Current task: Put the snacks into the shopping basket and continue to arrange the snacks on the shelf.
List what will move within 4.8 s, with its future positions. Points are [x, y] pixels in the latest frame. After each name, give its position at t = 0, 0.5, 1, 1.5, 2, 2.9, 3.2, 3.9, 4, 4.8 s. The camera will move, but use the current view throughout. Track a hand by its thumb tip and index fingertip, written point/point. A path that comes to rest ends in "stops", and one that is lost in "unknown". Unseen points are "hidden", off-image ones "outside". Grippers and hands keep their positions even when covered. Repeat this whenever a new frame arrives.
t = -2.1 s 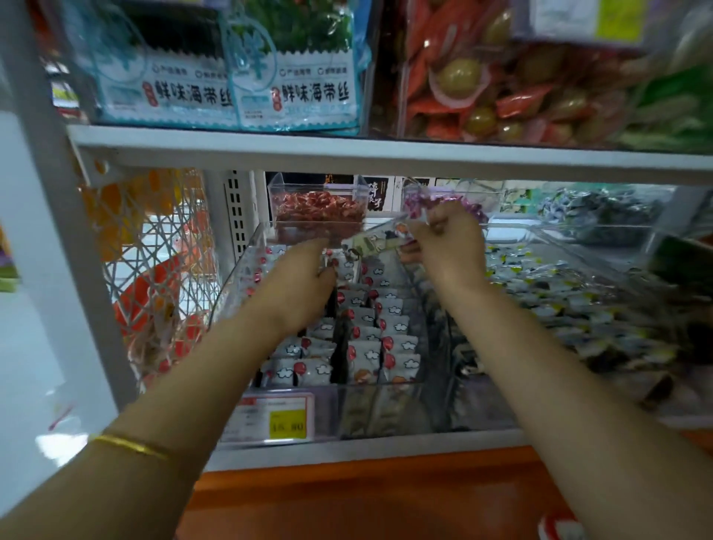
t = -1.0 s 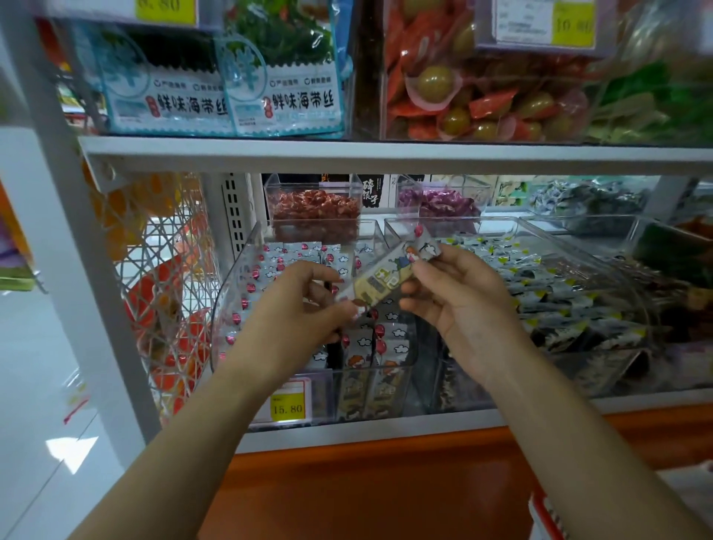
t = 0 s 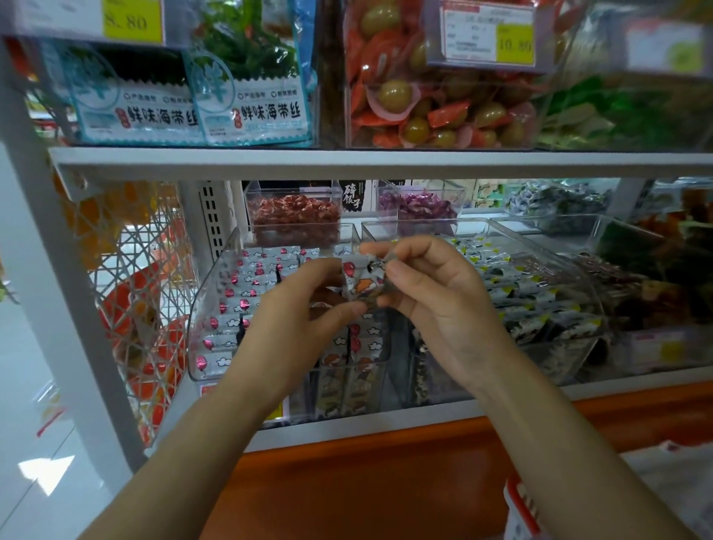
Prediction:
small cartoon snack packet: [364, 281] [711, 349] outside outside outside hidden hidden hidden hidden hidden
small cartoon snack packet: [362, 373] [362, 373] [362, 373] [362, 373] [362, 373] [364, 365] [379, 304] [362, 281] [359, 281] [368, 284]
left hand: [367, 305]/[361, 290] [626, 380]/[618, 353] [660, 488]/[628, 444] [627, 483]/[611, 455] [603, 402]/[600, 396] [336, 318]/[347, 303] [343, 289]/[353, 280] [314, 274]/[324, 284] [309, 276]/[323, 276] [336, 289]/[345, 259]
right hand: [385, 268]/[389, 265] [644, 342]/[619, 290] outside outside [579, 394]/[574, 389] [354, 329]/[361, 329] [399, 253]/[404, 263] [410, 288]/[403, 282] [408, 294]/[401, 281] [409, 284]/[417, 276]

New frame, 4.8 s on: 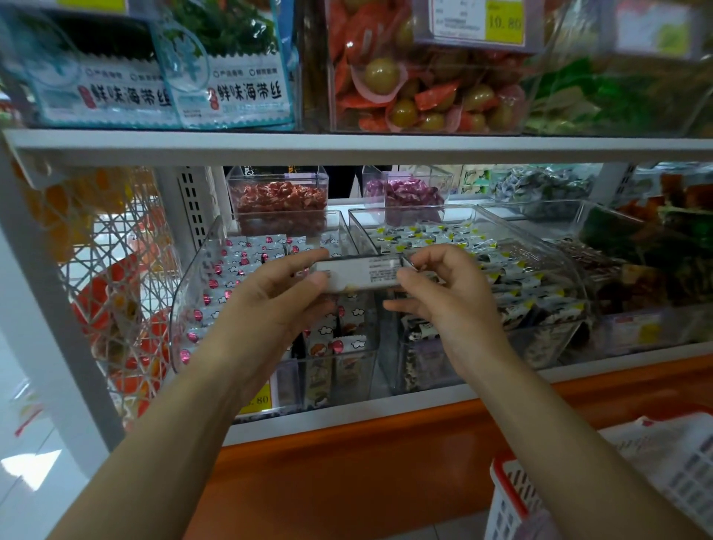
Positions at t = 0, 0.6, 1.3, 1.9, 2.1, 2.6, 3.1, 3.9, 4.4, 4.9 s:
small cartoon snack packet: [356, 274] [382, 293] [371, 275] [398, 275] [390, 286] [355, 364] stops
small cartoon snack packet: [350, 365] [350, 365] [350, 365] hidden hidden hidden hidden [355, 291] [369, 269] [350, 270]
left hand: [324, 279]/[332, 249] [351, 297]/[356, 248] [331, 282]/[343, 238] [331, 329]/[364, 338] [316, 317]/[356, 308] [309, 315]/[355, 307] [295, 308]/[341, 305] [300, 309]/[340, 317] [321, 282]/[319, 254] [290, 261]/[292, 265]
right hand: [398, 273]/[405, 264] [404, 263]/[407, 281] [394, 266]/[391, 250] [422, 249]/[433, 241] [407, 257]/[420, 245] [336, 340]/[347, 330] [338, 317]/[343, 307] [347, 263]/[350, 262] [418, 241]/[416, 247] [406, 267]/[397, 270]

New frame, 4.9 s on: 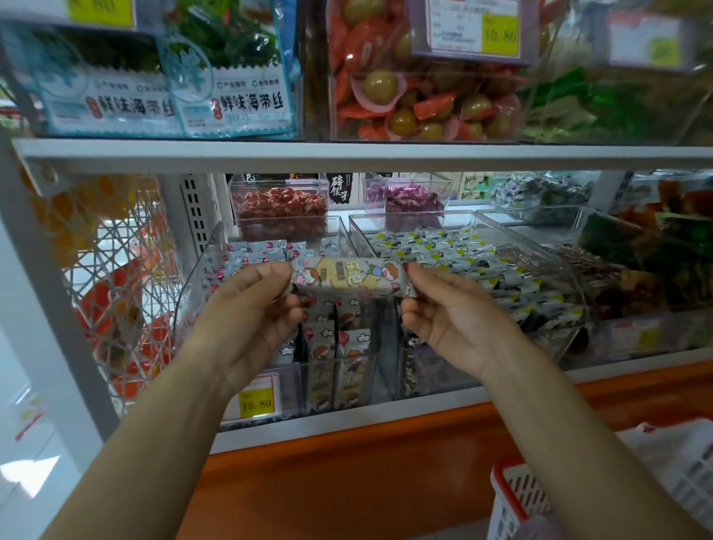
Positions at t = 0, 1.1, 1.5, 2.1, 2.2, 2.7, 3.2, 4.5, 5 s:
small cartoon snack packet: [350, 275] [352, 273] [355, 289] [362, 306] [358, 309] [354, 306] [364, 304] [350, 326] [353, 322]
left hand: [290, 266]/[293, 270] [302, 280]/[314, 266] [325, 296]/[323, 242] [336, 285]/[345, 289] [331, 287]/[339, 300] [324, 279]/[336, 282] [331, 286]/[341, 252] [323, 320]/[325, 296] [320, 315]/[322, 289]
right hand: [405, 272]/[396, 275] [400, 269]/[398, 257] [376, 277]/[374, 262] [377, 276]/[383, 295] [373, 280]/[378, 298] [372, 278]/[375, 287] [394, 286]/[384, 302] [347, 308]/[341, 318] [338, 285]/[335, 287]

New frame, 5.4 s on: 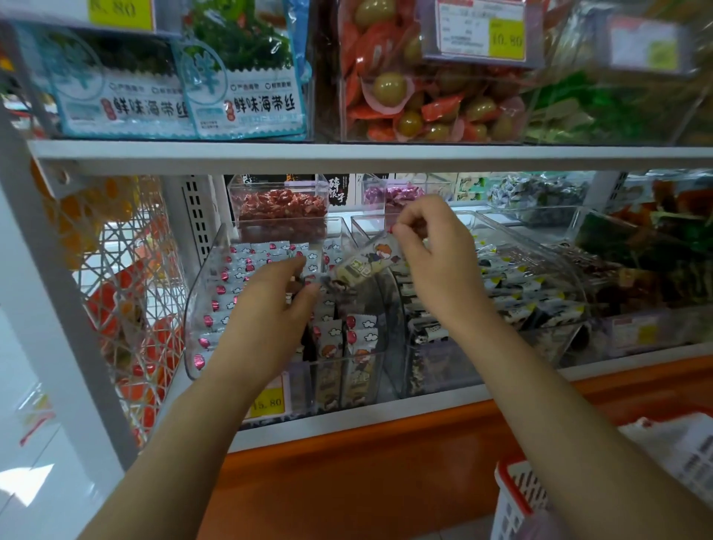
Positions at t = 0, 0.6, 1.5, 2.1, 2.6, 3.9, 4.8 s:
small cartoon snack packet: [363, 263] [351, 272] [375, 267] [367, 288] [375, 299] [366, 318] [361, 270]
left hand: [313, 275]/[305, 241] [300, 261]/[324, 292] [324, 282]/[340, 277] [340, 292]/[337, 251] [332, 285]/[357, 281] [340, 297]/[358, 261] [314, 254]/[321, 244]
right hand: [398, 220]/[397, 225] [402, 264]/[396, 252] [419, 264]/[418, 244] [383, 270]/[374, 267] [393, 264]/[395, 294] [391, 316]/[374, 303] [384, 271]/[384, 231]

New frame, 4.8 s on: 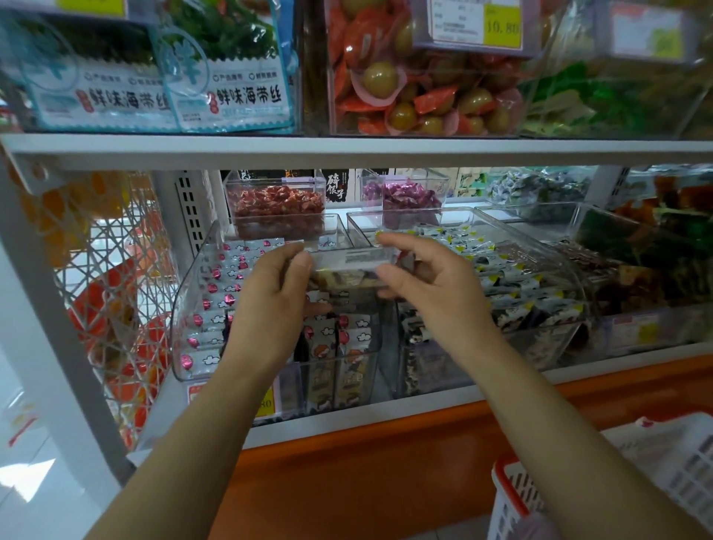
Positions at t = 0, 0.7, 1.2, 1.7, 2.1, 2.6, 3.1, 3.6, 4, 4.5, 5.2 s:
small cartoon snack packet: [352, 268] [344, 270] [344, 278] [340, 291] [350, 255] [358, 273] [352, 290] [351, 306] stops
small cartoon snack packet: hidden hidden hidden hidden hidden hidden hidden hidden [324, 267] [359, 261] [346, 259]
left hand: [304, 252]/[313, 242] [333, 317]/[337, 294] [342, 328]/[336, 303] [343, 329]/[331, 299] [349, 325]/[339, 295] [353, 320]/[331, 284] [356, 323]/[343, 292] [347, 331]/[327, 297] [333, 321]/[314, 296] [311, 269]/[327, 276] [289, 273]/[295, 249]
right hand: [376, 270]/[376, 229] [324, 260]/[334, 234] [324, 270]/[330, 243] [325, 289]/[323, 262] [343, 239]/[346, 223] [340, 266]/[348, 243] [337, 292]/[333, 263] [314, 265]/[328, 271] [320, 252]/[336, 255] [404, 237]/[403, 250] [399, 259]/[387, 258]

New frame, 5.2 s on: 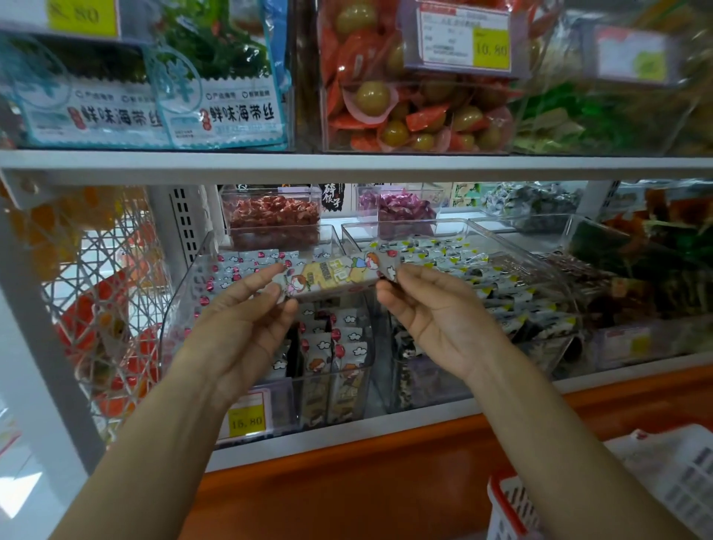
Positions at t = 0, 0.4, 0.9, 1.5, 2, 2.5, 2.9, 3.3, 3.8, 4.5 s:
small cartoon snack packet: [339, 273] [344, 273] [343, 294] [372, 309] [373, 265] [356, 261] [340, 301] [341, 302] [341, 302] hidden
small cartoon snack packet: hidden hidden hidden hidden hidden hidden hidden hidden [332, 263] [353, 282]
left hand: [282, 286]/[288, 262] [295, 297]/[300, 263] [314, 288]/[311, 257] [342, 300]/[363, 270] [293, 288]/[306, 268] [291, 325]/[333, 306] [289, 313]/[324, 303] [277, 298]/[305, 286] [266, 284]/[289, 267] [296, 283]/[315, 287]
right hand: [392, 273]/[380, 271] [400, 275]/[398, 272] [373, 276]/[366, 267] [375, 273]/[380, 294] [382, 257]/[392, 235] [351, 245]/[359, 220] [335, 291]/[330, 288] [325, 261]/[317, 268] [341, 233]/[343, 235] [398, 260]/[389, 268]

